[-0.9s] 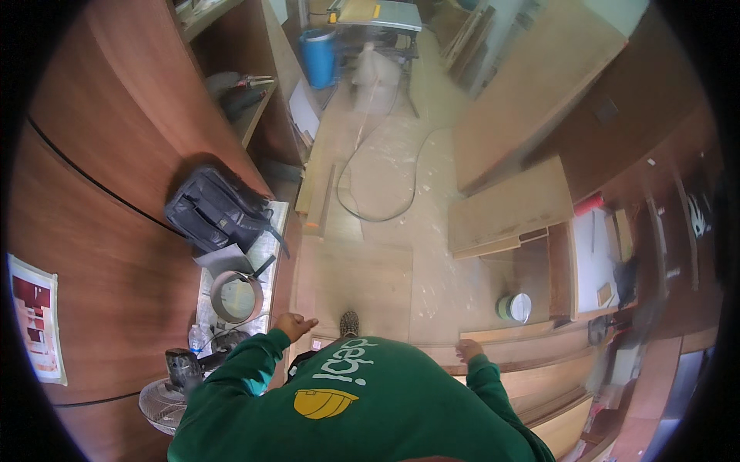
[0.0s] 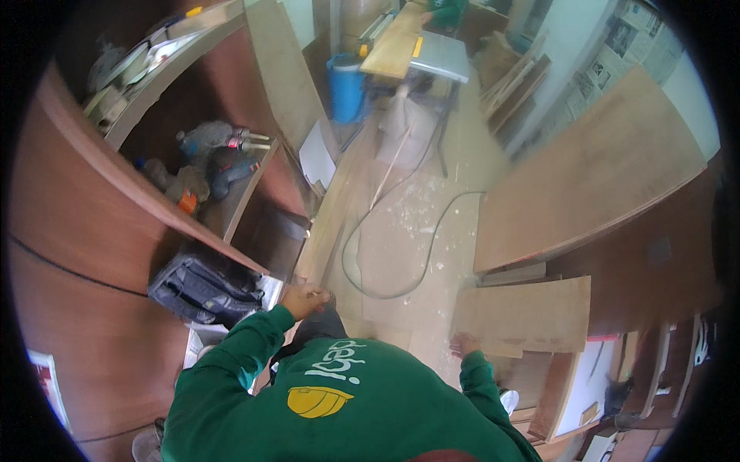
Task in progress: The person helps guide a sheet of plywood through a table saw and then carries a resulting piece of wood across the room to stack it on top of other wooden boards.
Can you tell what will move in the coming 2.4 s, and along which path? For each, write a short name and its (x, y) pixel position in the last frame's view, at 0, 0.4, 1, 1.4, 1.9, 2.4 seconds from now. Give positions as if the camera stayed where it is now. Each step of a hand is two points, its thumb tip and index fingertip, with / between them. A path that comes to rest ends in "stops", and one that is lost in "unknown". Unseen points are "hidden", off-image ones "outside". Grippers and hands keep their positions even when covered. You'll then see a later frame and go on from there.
long light plywood board: (397, 42) (397, 42) (398, 53) (386, 56) stops
left hand: (326, 297)/(324, 298) (347, 131)/(344, 137) (374, 70)/(364, 70) (377, 70)/(374, 69) (376, 78)/(376, 74) (369, 90)/(366, 84)
right hand: (456, 335)/(453, 336) (429, 229)/(427, 233) (408, 86)/(418, 91) (406, 87)/(408, 86) (404, 98)/(417, 104) (395, 187)/(391, 197)

